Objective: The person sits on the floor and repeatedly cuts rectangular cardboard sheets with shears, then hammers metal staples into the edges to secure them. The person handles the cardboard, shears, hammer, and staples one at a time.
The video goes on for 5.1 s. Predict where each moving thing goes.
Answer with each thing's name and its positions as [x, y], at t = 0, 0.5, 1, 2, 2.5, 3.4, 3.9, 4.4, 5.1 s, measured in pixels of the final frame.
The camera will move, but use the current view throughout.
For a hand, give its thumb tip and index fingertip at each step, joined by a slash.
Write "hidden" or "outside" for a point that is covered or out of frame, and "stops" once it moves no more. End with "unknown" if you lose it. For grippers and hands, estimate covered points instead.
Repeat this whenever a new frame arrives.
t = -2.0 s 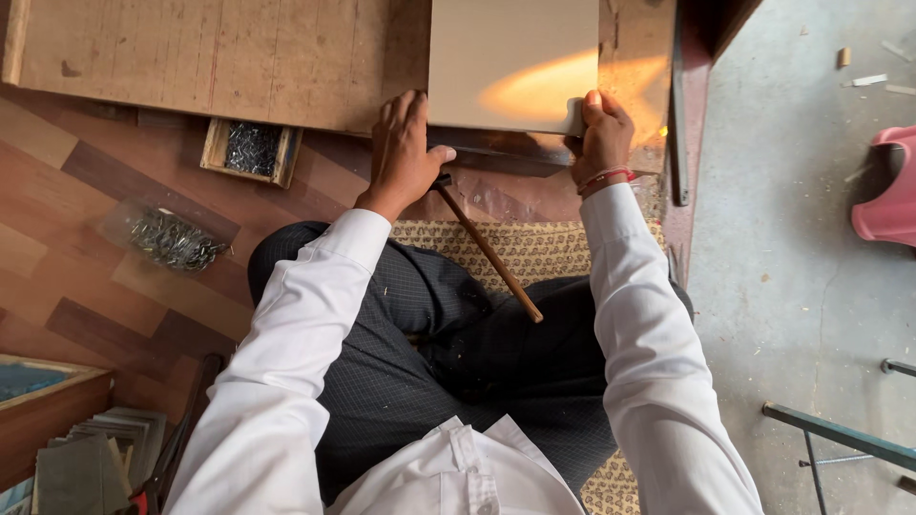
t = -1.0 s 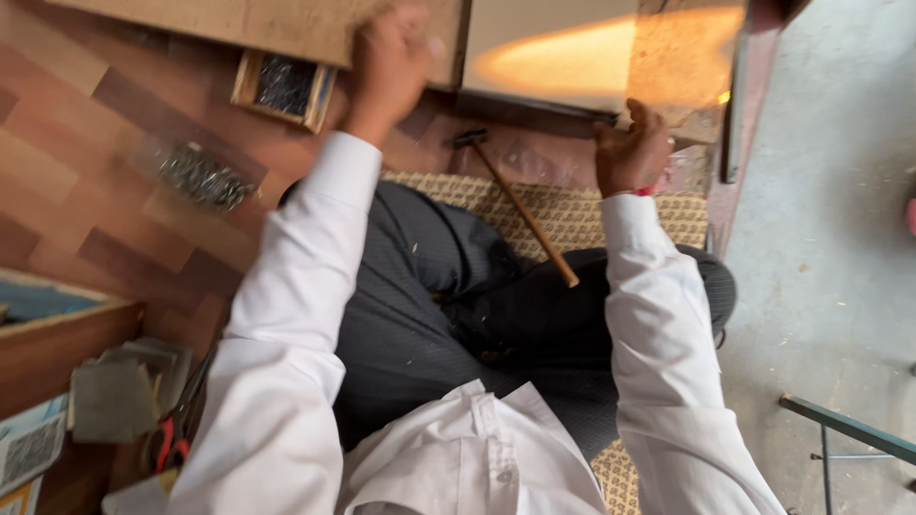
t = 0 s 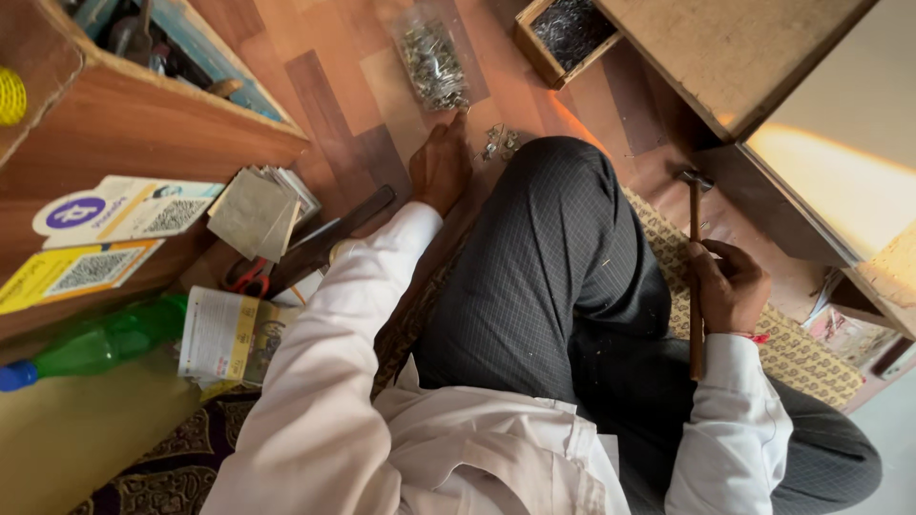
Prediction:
small metal hanger clip with ring: hidden hidden [477, 129] [776, 211] [775, 197] stops
tiny metal nail: hidden hidden hidden hidden hidden [529, 21] [722, 86] [747, 138] [774, 193]
left hand: [460, 140]/[460, 115] [469, 143]/[479, 130] [468, 126]/[474, 120] [733, 157]/[728, 150] [527, 37]/[541, 29] [545, 27]/[547, 23] [727, 98]/[729, 100] [781, 179]/[782, 183] [774, 184]/[775, 186]
right hand: [696, 247]/[702, 243] [703, 245]/[708, 243] [697, 243]/[703, 241] [776, 220]/[763, 218] [778, 202]/[767, 207] [779, 199]/[767, 208] [780, 199]/[770, 208] [784, 200]/[769, 210] [779, 202]/[763, 212]

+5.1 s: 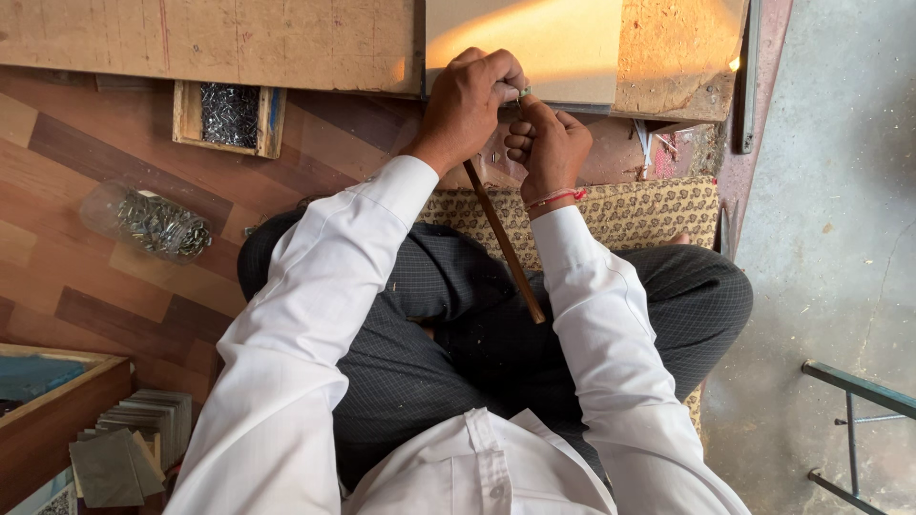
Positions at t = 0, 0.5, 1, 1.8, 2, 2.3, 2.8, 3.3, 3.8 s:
small wooden-handled hammer: [498, 229] [498, 229] [498, 229] [498, 229] [498, 229] [502, 245] [553, 184] stops
right hand: [531, 94]/[527, 112] [531, 97]/[530, 113] [532, 96]/[527, 110] [538, 96]/[527, 105] [519, 130]/[517, 140] [492, 238]/[507, 208] [544, 236]/[569, 202] [558, 227]/[576, 190] [558, 229]/[573, 191]

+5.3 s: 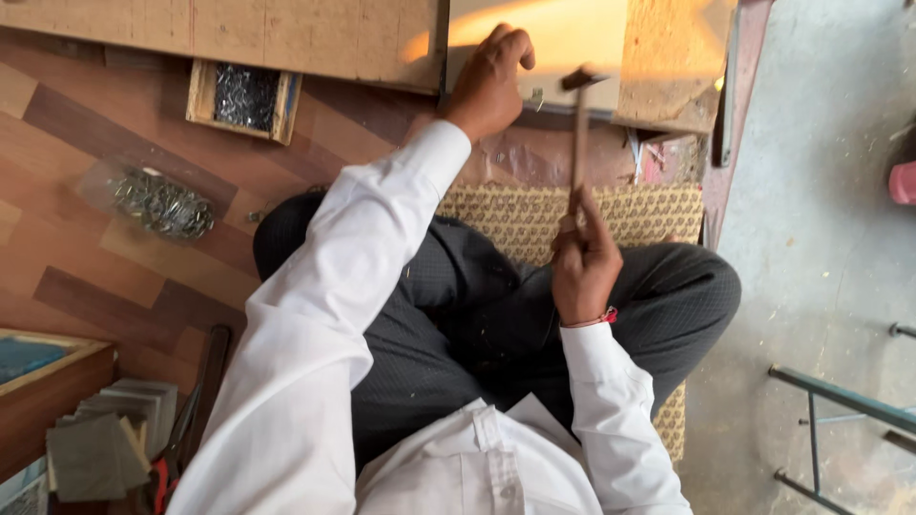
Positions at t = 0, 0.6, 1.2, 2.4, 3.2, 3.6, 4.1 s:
small wooden-handled hammer: [578, 179] [570, 202] [565, 203] [559, 202] [571, 174] [583, 164] [572, 168]
tiny metal nail: hidden hidden [240, 89] [529, 92] hidden hidden hidden
left hand: [503, 80]/[522, 64] [247, 103]/[256, 92] [240, 88]/[238, 83] [523, 84]/[529, 88] [528, 85]/[532, 91] [512, 75]/[519, 67] [510, 82]/[512, 80]
right hand: [567, 217]/[582, 182] [574, 207]/[575, 178] [570, 204]/[569, 176] [560, 209]/[563, 183] [561, 227]/[578, 188] [579, 236]/[593, 190] [566, 221]/[578, 182]

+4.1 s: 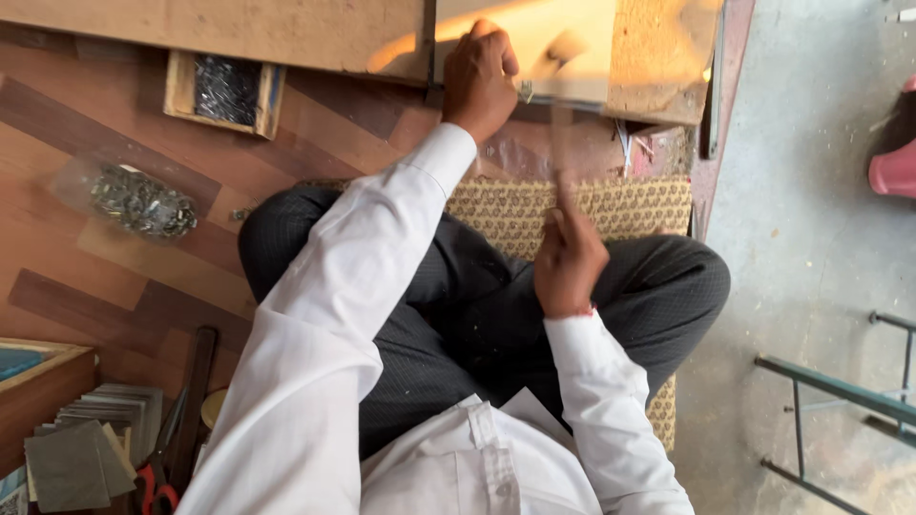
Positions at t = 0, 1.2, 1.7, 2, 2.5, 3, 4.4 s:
tan cardboard sheet: [527, 43] [527, 43] [527, 43] [527, 43] [527, 31] outside [630, 126]
small wooden-handled hammer: [563, 160] [605, 144] [571, 179] [591, 160] [526, 300] [507, 311] [507, 311]
small metal hanger clip with ring: [525, 90] [525, 90] [525, 90] [525, 90] hidden hidden [501, 23]
left hand: [499, 75]/[501, 72] [496, 70]/[501, 69] [495, 75]/[499, 72] [492, 72]/[497, 68] [518, 98]/[519, 95] outside [536, 101]/[545, 11]
right hand: [558, 214]/[569, 175] [584, 218]/[601, 176] [564, 217]/[577, 180] [583, 223]/[591, 193] [529, 293]/[522, 254] [597, 216]/[607, 184] [648, 232]/[612, 209]

